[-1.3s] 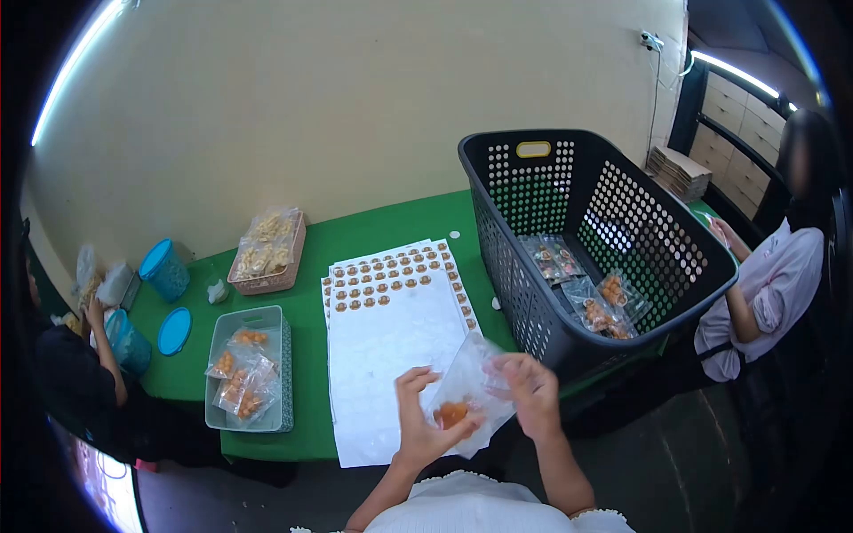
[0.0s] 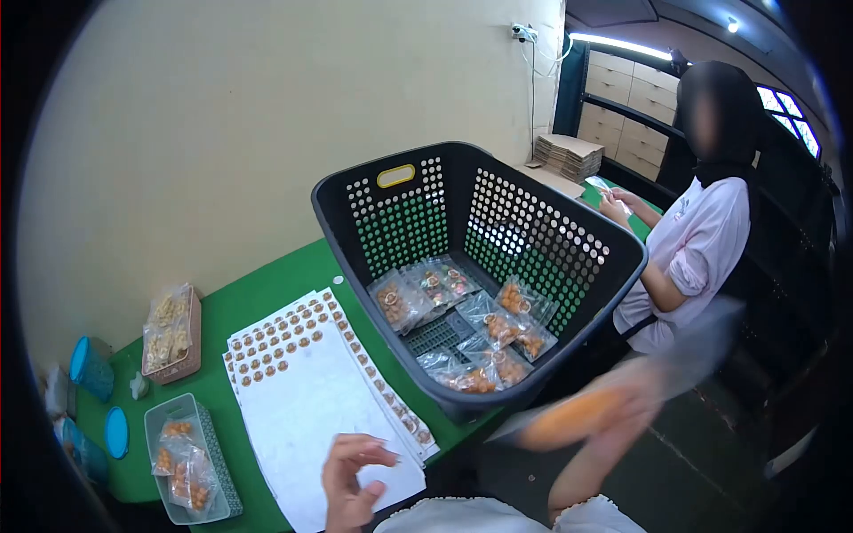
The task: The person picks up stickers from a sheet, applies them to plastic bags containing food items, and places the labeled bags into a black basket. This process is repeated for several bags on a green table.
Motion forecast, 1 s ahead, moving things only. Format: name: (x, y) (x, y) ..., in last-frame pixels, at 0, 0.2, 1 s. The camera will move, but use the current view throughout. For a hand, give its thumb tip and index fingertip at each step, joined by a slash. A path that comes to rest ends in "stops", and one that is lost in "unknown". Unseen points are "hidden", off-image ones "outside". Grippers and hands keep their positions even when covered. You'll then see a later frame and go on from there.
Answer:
clear plastic bag of orange snacks: (616, 386) (670, 316) (554, 243)
left hand: (384, 482)/(372, 447) (360, 424)/(346, 408) (362, 397)/(345, 387)
right hand: (625, 419)/(620, 389) (662, 341)/(684, 304) (571, 254)/(552, 242)

